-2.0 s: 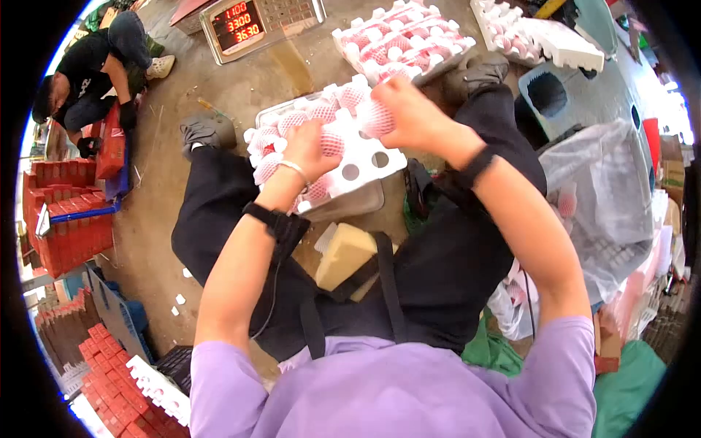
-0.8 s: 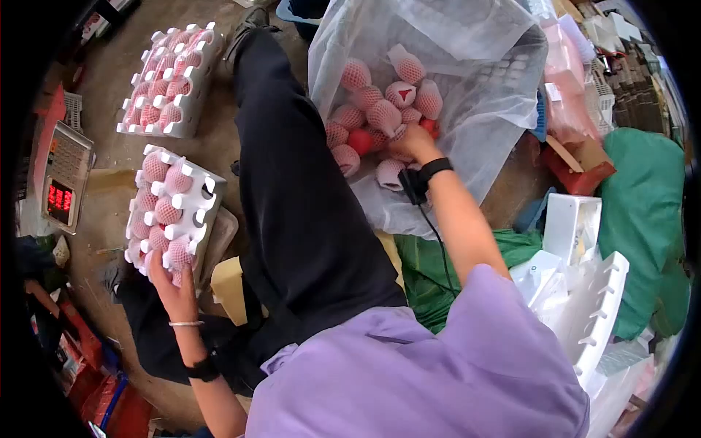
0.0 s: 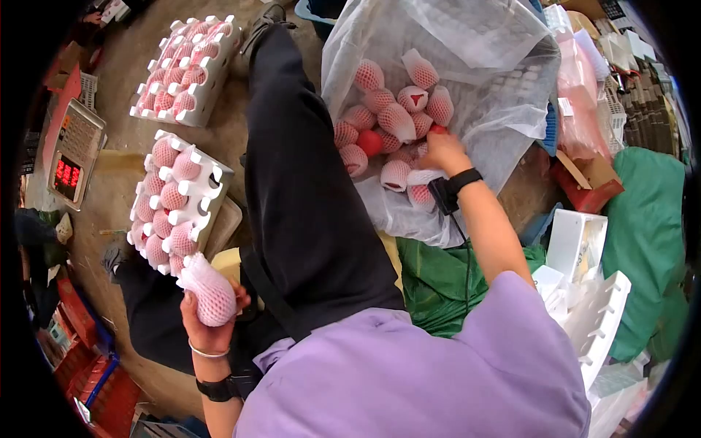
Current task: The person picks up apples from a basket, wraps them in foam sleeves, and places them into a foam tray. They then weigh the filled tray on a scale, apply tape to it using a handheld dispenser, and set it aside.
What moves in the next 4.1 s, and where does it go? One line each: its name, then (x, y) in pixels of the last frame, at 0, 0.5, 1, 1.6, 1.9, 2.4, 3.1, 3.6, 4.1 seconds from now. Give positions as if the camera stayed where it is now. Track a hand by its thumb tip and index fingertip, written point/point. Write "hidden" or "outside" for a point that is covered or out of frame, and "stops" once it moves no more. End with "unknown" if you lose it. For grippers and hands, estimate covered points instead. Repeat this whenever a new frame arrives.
apple in foam net: (210, 293) (204, 295) (194, 296) (172, 248) (190, 212) stops
apple in foam net: hidden hidden (395, 144) (169, 178) (201, 180) (203, 187) stops
left hand: (184, 286)/(218, 271) (185, 295)/(202, 275) (169, 301)/(190, 276) (173, 259)/(159, 240) (199, 219)/(179, 201) (151, 284)/(138, 281) (208, 243)/(181, 218) (185, 243)/(157, 227) (141, 259)/(153, 242)
right hand: (418, 160)/(427, 146) (385, 149)/(386, 125) (395, 147)/(394, 141) (178, 196)/(166, 155) (196, 183)/(193, 167) (195, 148)/(204, 134) (199, 180)/(211, 176) (191, 186)/(207, 174) (188, 171)/(197, 176)

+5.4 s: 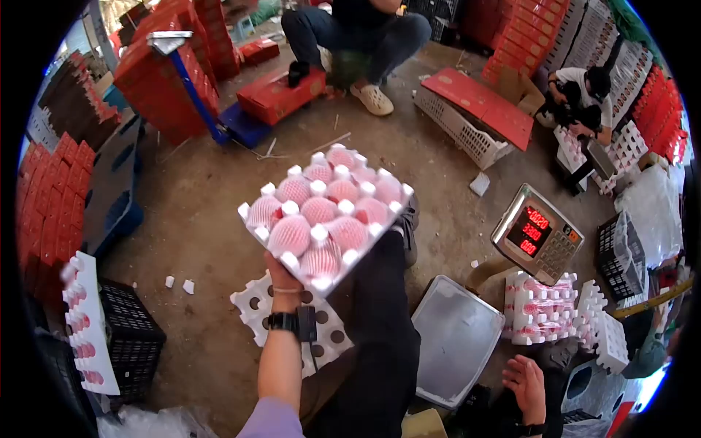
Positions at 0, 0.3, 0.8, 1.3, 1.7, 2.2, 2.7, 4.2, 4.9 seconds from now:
white foam tray: (326, 217) (320, 212) (331, 212) (342, 156) stops
white foam tray: (287, 323) (287, 323) (287, 323) (287, 323) (287, 323) (287, 323) (287, 323) (461, 334) (455, 354)
left hand: (268, 247)/(285, 228) (288, 227)/(299, 217) (316, 234)/(331, 233) (348, 234)/(357, 235) (429, 321)/(432, 320) (485, 350)/(485, 352) (175, 377)/(175, 373) (430, 374)/(428, 370) outside
right hand: (530, 361)/(519, 357) (518, 363)/(510, 363) (491, 372)/(486, 370) (516, 425)/(517, 415) outside outside outside outside outside

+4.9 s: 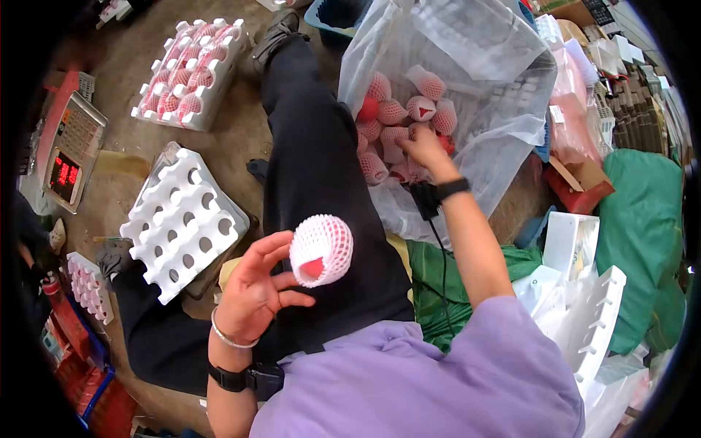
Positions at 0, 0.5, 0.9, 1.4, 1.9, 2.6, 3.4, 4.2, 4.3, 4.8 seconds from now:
white foam tray: (184, 224) (184, 224) (184, 224) (184, 224) (184, 224) (208, 225) (202, 223) stops
apple in foam net: (321, 251) (320, 287) (193, 312) (117, 264) (147, 245) stops
apple in foam net: (417, 140) (405, 150) (344, 210) (216, 265) (153, 223) (165, 222) stops
apple in foam net: hidden hidden hidden hidden hidden hidden (326, 258) (155, 273) (162, 267) (166, 264)
apple in foam net: hidden hidden hidden hidden hidden hidden (418, 100) (162, 247) (171, 252) (178, 247)
left hand: (258, 280)/(280, 232) (338, 294)/(320, 240) (172, 301)/(178, 291) (118, 263)/(111, 261) (153, 251)/(139, 241) (164, 240)/(149, 231) (315, 266)/(311, 217) (163, 286)/(150, 264) (171, 280)/(159, 259) (171, 275)/(161, 262)
right hand: (395, 139)/(402, 135) (396, 166)/(411, 132) (336, 174)/(299, 170) (185, 262)/(189, 244) (152, 227)/(138, 223) (178, 173)/(174, 153) (415, 104)/(421, 86) (175, 254)/(154, 231) (180, 254)/(162, 238) (177, 246)/(172, 245)

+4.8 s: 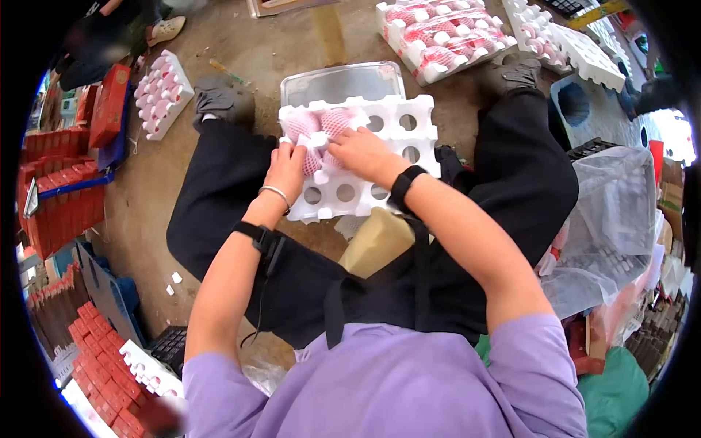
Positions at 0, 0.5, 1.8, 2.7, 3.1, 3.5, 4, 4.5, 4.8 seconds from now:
apple in foam net: hidden hidden (507, 214) (333, 205) (342, 193) stops
apple in foam net: hidden hidden hidden hidden hidden (540, 242) (537, 281) (303, 218) (307, 195)
apple in foam net: hidden hidden hidden hidden hidden hidden hidden (554, 230) (578, 235)
left hand: (298, 171)/(302, 151) (323, 167)/(328, 143) (344, 167)/(342, 139) (338, 226)/(333, 184) (343, 185)/(335, 187) (338, 204)/(341, 174) (498, 252)/(485, 208) (312, 221)/(307, 197) (306, 209)/(303, 182)
right hand: (341, 156)/(336, 150) (366, 181)/(365, 168) (511, 246)/(509, 190) (339, 211)/(343, 187) (546, 239)/(545, 226) (539, 238)/(545, 237) (582, 283)/(578, 255) (551, 234)/(553, 231) (581, 255)/(571, 211)

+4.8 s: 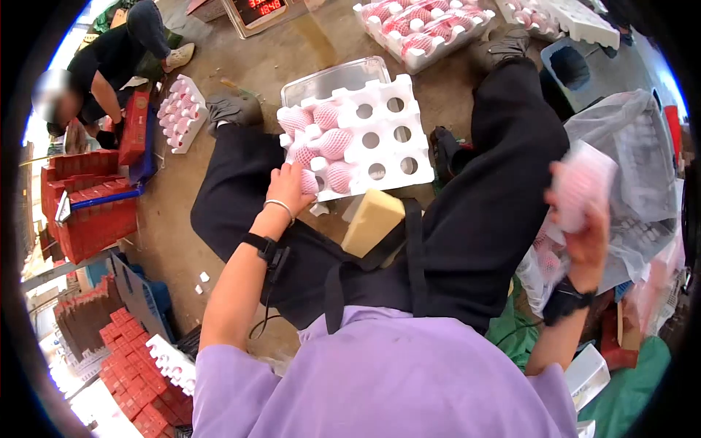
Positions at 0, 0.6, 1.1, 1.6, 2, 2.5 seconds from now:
apple in foam net: (306, 183) (307, 179) (312, 184) (356, 195) stops
apple in foam net: (582, 186) (355, 106) (373, 108) stops
empty white foam net sleeve: (603, 244) (603, 244) (603, 244) (572, 233) (583, 250) (590, 263)
left hand: (307, 197)/(301, 171) (310, 186)/(314, 173) (306, 191)/(300, 171) (395, 193)/(395, 161) (560, 241)/(551, 238) (577, 226)/(571, 221)
right hand: (584, 203)/(568, 158) (350, 114)/(344, 107) (377, 129)/(381, 114) (570, 233)/(577, 222) (571, 236)/(582, 231) (579, 257)/(575, 246)

